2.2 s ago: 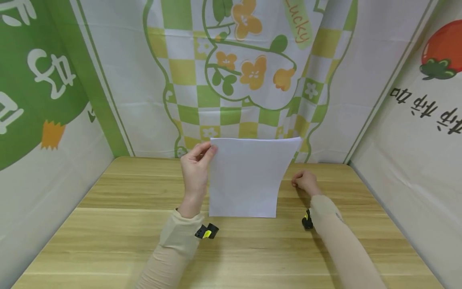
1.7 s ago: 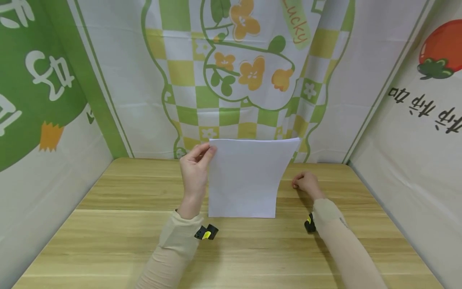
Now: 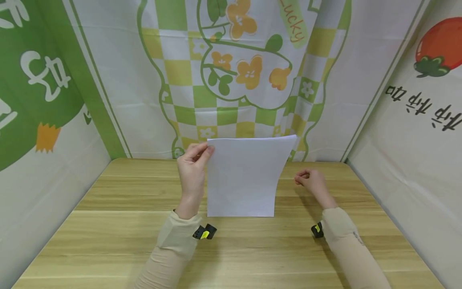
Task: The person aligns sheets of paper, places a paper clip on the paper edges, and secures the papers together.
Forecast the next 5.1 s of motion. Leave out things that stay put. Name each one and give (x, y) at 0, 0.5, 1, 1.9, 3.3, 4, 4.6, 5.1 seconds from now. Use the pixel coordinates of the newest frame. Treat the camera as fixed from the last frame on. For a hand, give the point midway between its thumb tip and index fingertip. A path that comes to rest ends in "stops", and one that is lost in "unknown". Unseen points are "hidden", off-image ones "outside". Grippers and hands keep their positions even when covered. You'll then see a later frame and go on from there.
right hand: (289, 176) (289, 174) (290, 172) (292, 168) (289, 161) (279, 156) (271, 151) (265, 147)

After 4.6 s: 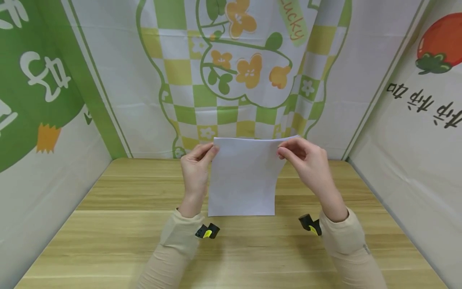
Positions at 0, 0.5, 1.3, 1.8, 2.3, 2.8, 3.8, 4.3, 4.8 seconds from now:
pink paper clip: hidden hidden (263, 142) (254, 135) (251, 134) (246, 135) (241, 137) stops
right hand: (271, 150) (265, 145) (256, 134) (250, 132) (246, 130) (240, 130) (236, 134) stops

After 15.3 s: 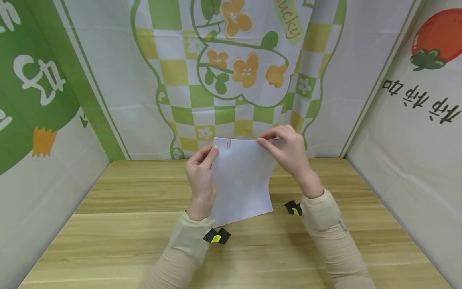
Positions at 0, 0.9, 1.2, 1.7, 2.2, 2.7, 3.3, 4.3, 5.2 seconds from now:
pink paper clip: (229, 144) (225, 141) (224, 141) (222, 140) (219, 138) (217, 138) (217, 136) (216, 133) (219, 136)
left hand: (212, 145) (209, 144) (208, 144) (207, 143) (205, 142) (203, 141) (206, 145) stops
right hand: (254, 140) (265, 136) (270, 133) (270, 140) (264, 152) (261, 158) (262, 157) (262, 158) (262, 162)

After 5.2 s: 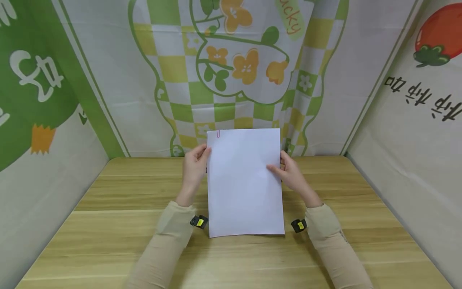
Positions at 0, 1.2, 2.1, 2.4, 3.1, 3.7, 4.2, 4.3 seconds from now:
stack of white paper sheets: (245, 181) (247, 186) (247, 188) (248, 187) (247, 189) (248, 191) (248, 194) (248, 195)
pink paper clip: (219, 134) (224, 138) (225, 142) (225, 144) (226, 146) (227, 148) (226, 154) (226, 154)
left hand: (205, 146) (211, 150) (212, 153) (212, 153) (213, 155) (214, 157) (213, 161) (213, 162)
right hand: (262, 160) (264, 165) (264, 167) (264, 167) (263, 168) (264, 170) (264, 173) (264, 174)

